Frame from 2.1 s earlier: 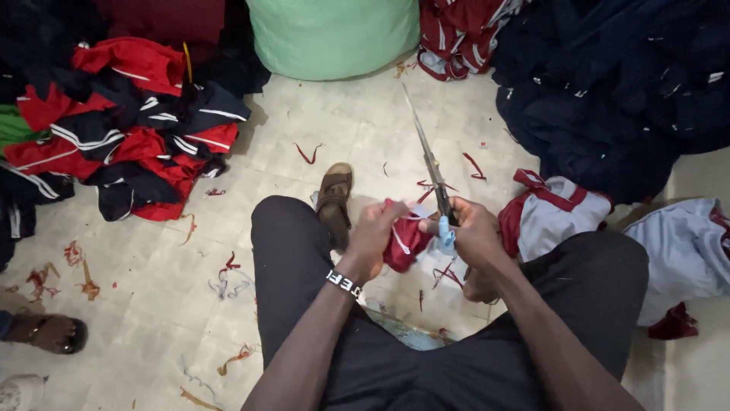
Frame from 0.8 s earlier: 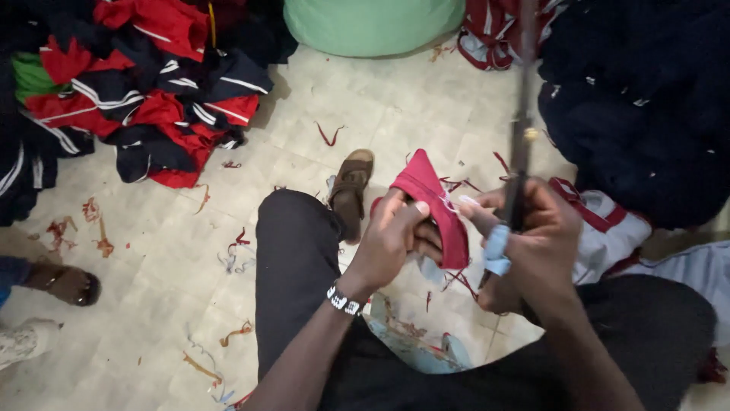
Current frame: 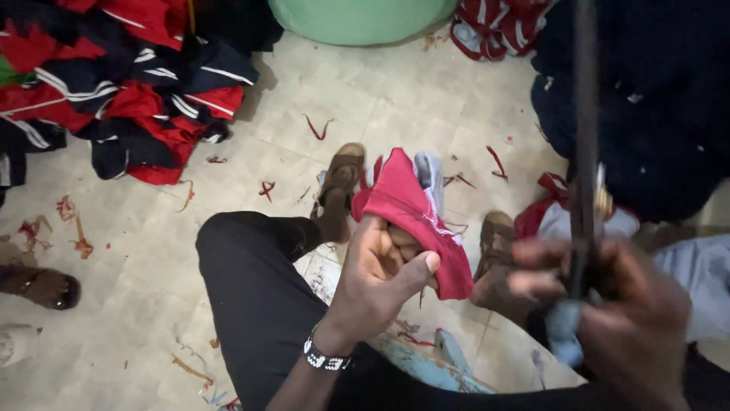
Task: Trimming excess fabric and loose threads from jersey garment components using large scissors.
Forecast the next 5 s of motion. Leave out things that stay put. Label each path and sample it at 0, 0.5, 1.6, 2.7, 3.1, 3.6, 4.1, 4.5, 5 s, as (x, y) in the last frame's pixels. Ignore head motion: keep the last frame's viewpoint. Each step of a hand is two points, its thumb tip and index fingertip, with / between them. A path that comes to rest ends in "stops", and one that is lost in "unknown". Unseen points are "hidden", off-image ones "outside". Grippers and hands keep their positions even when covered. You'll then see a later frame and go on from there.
large tailoring scissors: (586, 205) (547, 342) (515, 306) (536, 308) (542, 298) (564, 296) (560, 303) (569, 303) (553, 286)
red and grey jersey sleeve piece: (411, 215) (371, 210) (402, 197) (389, 187) (391, 204) (383, 204) stops
left hand: (431, 261)/(422, 230) (412, 256)/(399, 219) (444, 277)/(438, 231) (423, 287)/(436, 233) (405, 274)/(433, 218) (406, 262)/(425, 226) (413, 271)/(425, 251) (404, 264)/(422, 237) (407, 261)/(423, 236)
right hand: (524, 291)/(544, 261) (597, 377)/(589, 383) (510, 402)/(549, 374) (518, 408)/(584, 383) (565, 398)/(604, 363) (567, 379)/(644, 373) (568, 389)/(636, 382) (600, 399)/(652, 382) (600, 364)/(631, 354)

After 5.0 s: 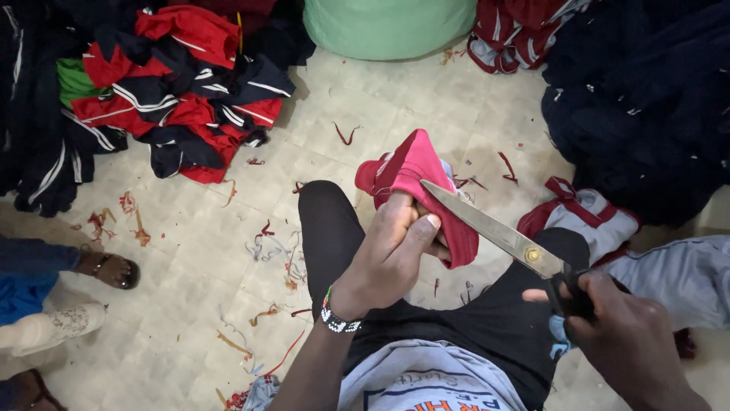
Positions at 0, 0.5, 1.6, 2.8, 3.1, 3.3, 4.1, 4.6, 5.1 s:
large tailoring scissors: (533, 256) (527, 218) (463, 178) (493, 164) (495, 214) (512, 236) (502, 248) (518, 247) (513, 249)
red and grey jersey sleeve piece: (415, 187) (422, 191) (410, 203) (411, 199) (406, 206) (382, 196) (367, 187) (363, 188) (373, 188)
left hand: (431, 220)/(441, 208) (436, 225)/(436, 192) (441, 248)/(438, 234) (414, 234)/(432, 206) (388, 214)/(404, 206) (378, 216)/(394, 201) (385, 216)/(386, 226) (379, 216)/(382, 221) (388, 218)/(384, 231)
right hand: (565, 310)/(584, 301) (498, 295)/(520, 278) (440, 223)/(472, 226) (453, 238)/(469, 227) (495, 263)/(541, 250) (540, 288)/(561, 269) (525, 297)/(552, 284) (556, 297)/(572, 275) (546, 294)/(571, 290)

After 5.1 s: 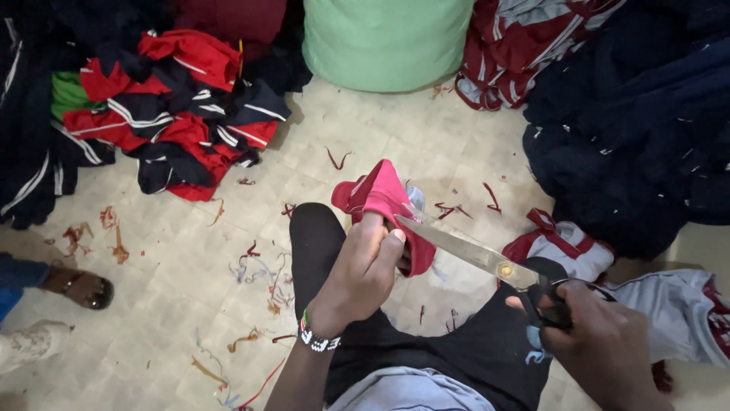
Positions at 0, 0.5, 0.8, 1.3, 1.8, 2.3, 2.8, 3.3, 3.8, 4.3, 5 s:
large tailoring scissors: (505, 271) (489, 269) (497, 232) (499, 169) (516, 146) (525, 159) (499, 173) (489, 168) (494, 165) (485, 259) (469, 265)
red and grey jersey sleeve piece: (386, 205) (393, 209) (408, 214) (453, 244) (449, 279) (439, 269) (434, 285) (436, 290) (429, 264) (382, 213) (405, 217)
left hand: (398, 234)/(394, 247) (401, 238)/(408, 235) (424, 253)/(427, 236) (435, 249)/(446, 226) (430, 244)/(441, 236) (425, 240)/(434, 237) (430, 246)/(439, 249) (418, 257)/(426, 247) (409, 254)/(396, 255) (364, 228)/(362, 222) (389, 231)/(382, 221)
right hand: (536, 314)/(559, 311) (526, 313)/(536, 303) (471, 303)/(501, 288) (469, 228)/(480, 233) (469, 235)/(487, 234) (472, 237)/(504, 237) (456, 248)/(476, 242) (445, 253)/(459, 251) (451, 249)/(463, 239) (483, 326)/(513, 302) (464, 337)/(505, 322)

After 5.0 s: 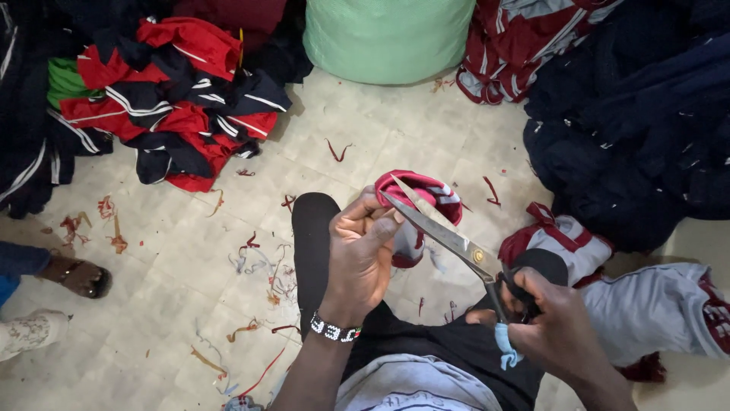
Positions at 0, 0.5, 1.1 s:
large tailoring scissors: (476, 257) (480, 258) (492, 232)
red and grey jersey sleeve piece: (417, 205) (399, 194) (407, 212)
left hand: (401, 219)/(395, 210) (391, 214)/(379, 216) (381, 216)/(369, 206)
right hand: (471, 327)/(512, 312) (485, 323)/(514, 314) (476, 303)/(500, 292)

